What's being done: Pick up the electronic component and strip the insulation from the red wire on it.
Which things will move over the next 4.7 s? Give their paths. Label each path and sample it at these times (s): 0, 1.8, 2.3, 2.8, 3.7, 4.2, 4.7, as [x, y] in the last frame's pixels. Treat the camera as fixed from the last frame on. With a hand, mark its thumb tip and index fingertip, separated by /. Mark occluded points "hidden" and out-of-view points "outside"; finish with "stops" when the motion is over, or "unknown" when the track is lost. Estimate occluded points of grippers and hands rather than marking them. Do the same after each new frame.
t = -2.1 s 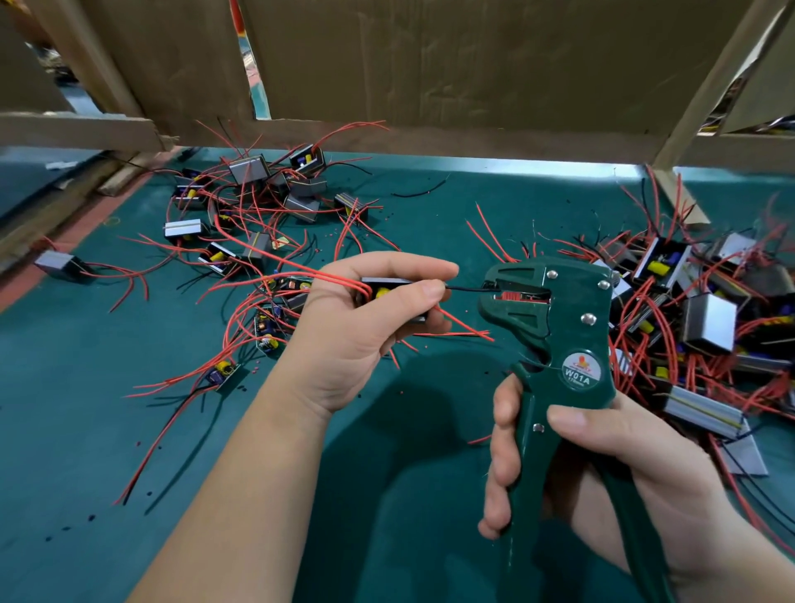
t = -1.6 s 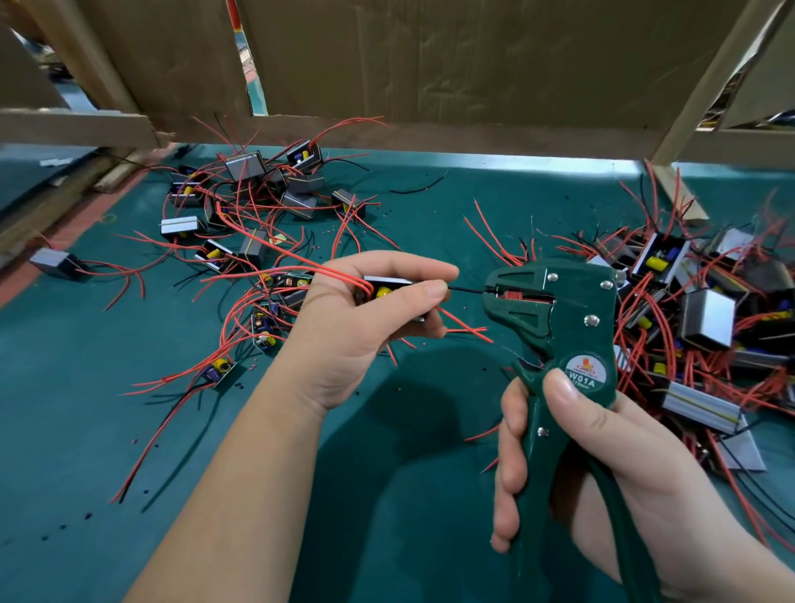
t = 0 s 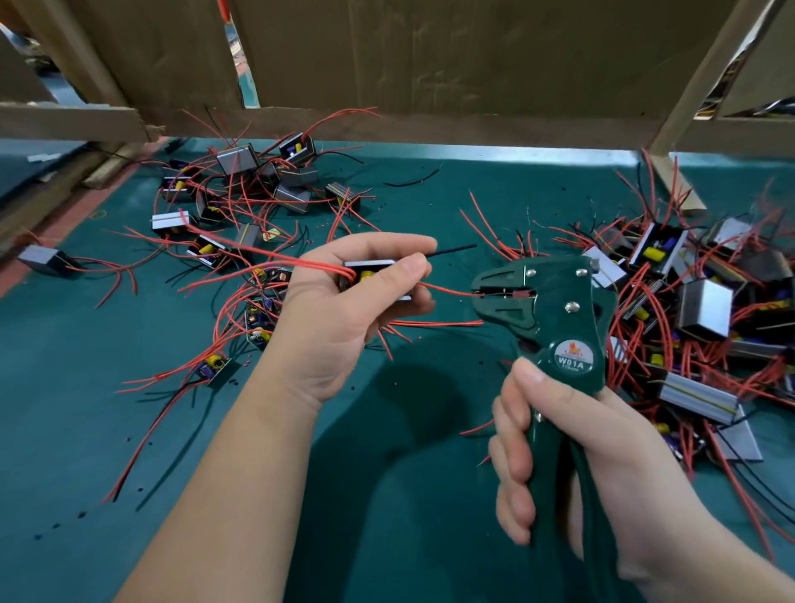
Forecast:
green wire stripper: [563, 379] hidden hidden [506, 387] [543, 342] [550, 336] [557, 330]
silver-cased component with red and black wires: [207, 250] [207, 250] [199, 237] [367, 232] [371, 239] [400, 218] [348, 221]
left hand: [419, 267]/[440, 255] [243, 300]/[248, 245] [227, 230]/[219, 272] [368, 232]/[374, 213] [429, 261]/[349, 268] [402, 253]/[388, 229] [372, 222]/[375, 230]

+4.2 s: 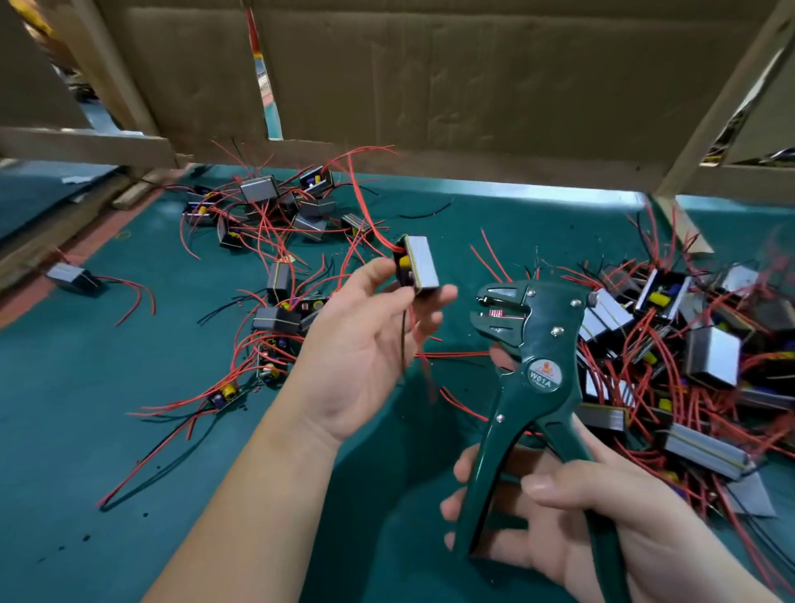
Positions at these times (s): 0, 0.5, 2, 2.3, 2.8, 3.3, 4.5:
green wire stripper: [559, 384] [567, 379] hidden hidden hidden hidden [545, 409]
silver-cased component with red and black wires: [417, 265] [367, 266] hidden hidden hidden hidden [311, 270]
left hand: [415, 291]/[403, 268] [388, 261]/[390, 267] unknown

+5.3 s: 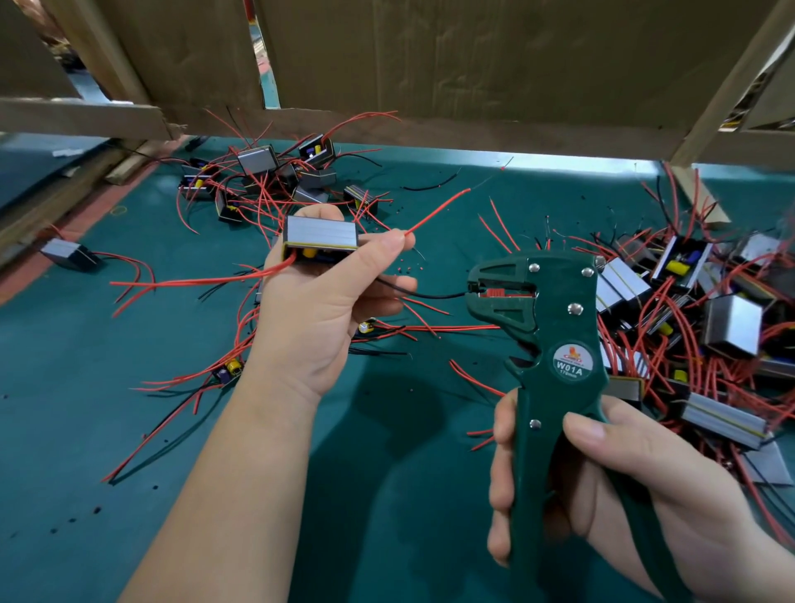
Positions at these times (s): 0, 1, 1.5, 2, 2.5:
green wire stripper: [563, 383] [665, 336] [598, 354] [617, 339] [586, 336]
silver-cased component with red and black wires: [320, 237] [341, 246] [495, 310] [529, 320] hidden
small circuit board with red and black wires: [366, 328] [366, 328] [366, 328] [404, 329] hidden
left hand: [399, 238]/[346, 222] [414, 249]/[382, 235] [455, 342]/[495, 234] [437, 332]/[435, 312] [362, 289]/[354, 294]
right hand: [547, 436]/[526, 454] [630, 363]/[570, 342] [594, 449]/[492, 355] [653, 429]/[502, 338] [530, 394]/[512, 347]

